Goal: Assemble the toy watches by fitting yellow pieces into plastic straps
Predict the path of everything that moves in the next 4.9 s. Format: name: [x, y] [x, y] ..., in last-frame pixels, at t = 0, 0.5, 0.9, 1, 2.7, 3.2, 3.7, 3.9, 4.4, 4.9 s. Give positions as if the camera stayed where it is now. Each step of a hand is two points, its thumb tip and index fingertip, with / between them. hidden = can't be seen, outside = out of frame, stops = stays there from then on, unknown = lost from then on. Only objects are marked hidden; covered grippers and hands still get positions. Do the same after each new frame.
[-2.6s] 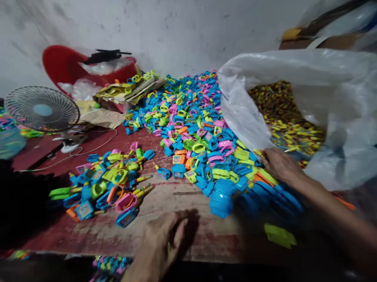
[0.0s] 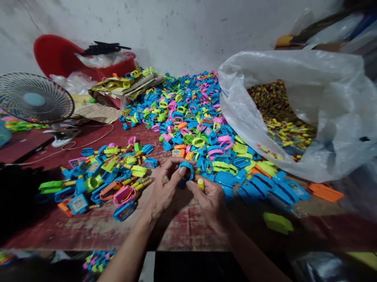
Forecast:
blue toy watch strap: [186, 171] [191, 196] [194, 205] [195, 207] hidden hidden hidden hidden hidden hidden
blue toy watch strap: hidden [181, 177] [181, 177] [181, 177] hidden [195, 168] [202, 172] [201, 173] [203, 175] [202, 176]
small yellow piece: [201, 185] [210, 190] [208, 197] [211, 199] hidden hidden hidden hidden hidden hidden
small yellow piece: hidden hidden hidden hidden [268, 146] [246, 154] [214, 165] [212, 166] [213, 169] [215, 172]
left hand: [186, 167]/[188, 165] [194, 183]/[197, 196] unknown
right hand: [188, 180]/[183, 185] [212, 195]/[206, 185] [208, 201]/[202, 197] [210, 202]/[203, 199] [275, 143]/[269, 145] [263, 146]/[261, 146] [215, 160]/[211, 161] [215, 159]/[213, 161] [214, 163]/[215, 166] [217, 167]/[218, 171]

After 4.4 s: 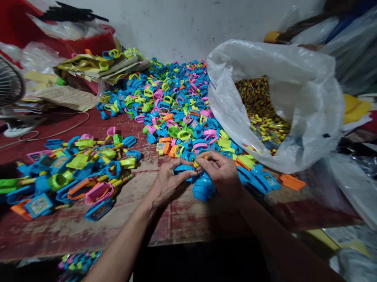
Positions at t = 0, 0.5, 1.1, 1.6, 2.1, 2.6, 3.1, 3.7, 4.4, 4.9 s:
blue toy watch strap: hidden hidden hidden hidden hidden [148, 134] [181, 172] [187, 181] [194, 183] [197, 194]
small yellow piece: hidden hidden hidden hidden hidden hidden [201, 171] [202, 187] [211, 189] [211, 187]
left hand: [197, 172]/[193, 168] [199, 173]/[196, 172] [130, 139]/[121, 130] [170, 154]/[166, 156] [168, 156]/[171, 147] [151, 135]/[147, 139] [181, 174]/[179, 159] [199, 180]/[189, 176] [198, 173]/[198, 175] [200, 190]/[201, 188]
right hand: [197, 158]/[198, 161] [199, 162]/[200, 166] [204, 158]/[199, 157] [251, 139]/[244, 139] unknown

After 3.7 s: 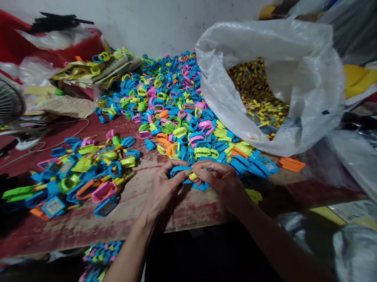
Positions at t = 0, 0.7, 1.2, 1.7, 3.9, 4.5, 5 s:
blue toy watch strap: [180, 172] [187, 174] [192, 184] hidden hidden hidden hidden
lime green toy watch strap: hidden hidden hidden hidden [164, 162] [160, 177] [151, 199]
small yellow piece: [193, 176] [202, 178] [204, 176] [204, 179] hidden hidden hidden
small yellow piece: hidden hidden hidden hidden hidden [177, 181] [191, 204]
left hand: [191, 170]/[184, 168] [189, 164]/[191, 166] [194, 180]/[195, 178] unknown
right hand: [195, 171]/[192, 174] [209, 177]/[205, 177] [208, 174]/[202, 173] [207, 177]/[201, 179] [258, 123]/[263, 130] [173, 182]/[168, 176] [191, 204]/[189, 204]

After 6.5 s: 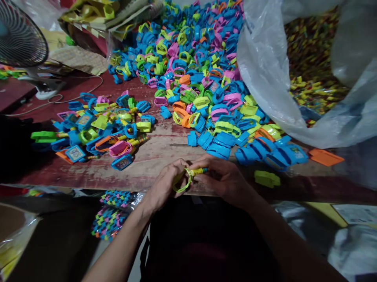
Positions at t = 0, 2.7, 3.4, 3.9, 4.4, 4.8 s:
blue toy watch strap: hidden [200, 147] [164, 146] [161, 149] [168, 146] [189, 156]
left hand: [184, 170]/[190, 175] [199, 145]/[198, 142] [172, 147]/[164, 144] [166, 148]/[166, 144] [174, 147]/[175, 139] [191, 155]/[193, 148]
right hand: [197, 176]/[189, 173] [284, 78]/[278, 84] [191, 150]/[186, 137] [183, 145]/[181, 142] [189, 143]/[184, 142] [199, 158]/[199, 153]

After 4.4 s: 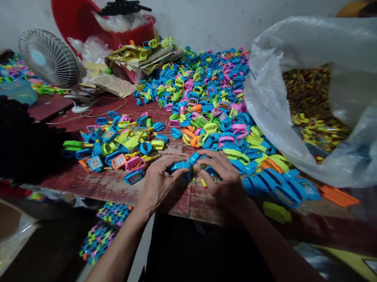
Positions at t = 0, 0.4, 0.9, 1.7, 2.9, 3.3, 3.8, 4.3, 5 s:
blue toy watch strap: [180, 167] [199, 178] [198, 179] [210, 191] [205, 187] [206, 184] [195, 175] [199, 188] [198, 198]
small yellow piece: hidden [213, 178] [212, 178] [224, 186] [217, 182] [217, 183] [210, 172] [219, 178] [215, 188]
left hand: [186, 169]/[187, 161] [202, 178]/[204, 171] [206, 178]/[206, 174] [216, 192]/[209, 194] [208, 187]/[210, 193] [209, 184]/[211, 189] [202, 170]/[203, 166] [211, 184]/[206, 181] [207, 191]/[208, 191]
right hand: [200, 166]/[195, 165] [209, 181]/[208, 177] [209, 183]/[207, 178] [216, 190]/[215, 185] [213, 187]/[211, 184] [213, 184]/[213, 184] [209, 175]/[205, 175] [217, 179]/[217, 179] [218, 190]/[214, 187]

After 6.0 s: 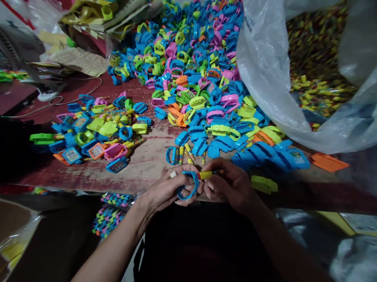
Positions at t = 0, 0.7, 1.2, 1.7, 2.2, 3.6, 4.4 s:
blue toy watch strap: [187, 185] [189, 192] [132, 156] hidden hidden hidden hidden
blue toy watch strap: [173, 155] [173, 155] [173, 155] [168, 156] [165, 162] [182, 184] hidden
small yellow piece: [206, 175] [208, 184] [151, 143] hidden hidden hidden hidden
small yellow piece: [190, 162] [190, 162] [190, 162] [190, 162] [181, 158] [193, 175] hidden
left hand: [196, 180]/[204, 177] [203, 185]/[200, 188] [144, 147]/[145, 152] [165, 159]/[168, 149] [172, 166]/[168, 164] [189, 181]/[188, 180] [115, 131]/[102, 119]
right hand: [208, 175]/[204, 174] [210, 185]/[205, 185] [193, 175]/[191, 163] [188, 147]/[190, 148] [183, 167]/[171, 153] [196, 176]/[183, 173] [196, 162]/[184, 155]

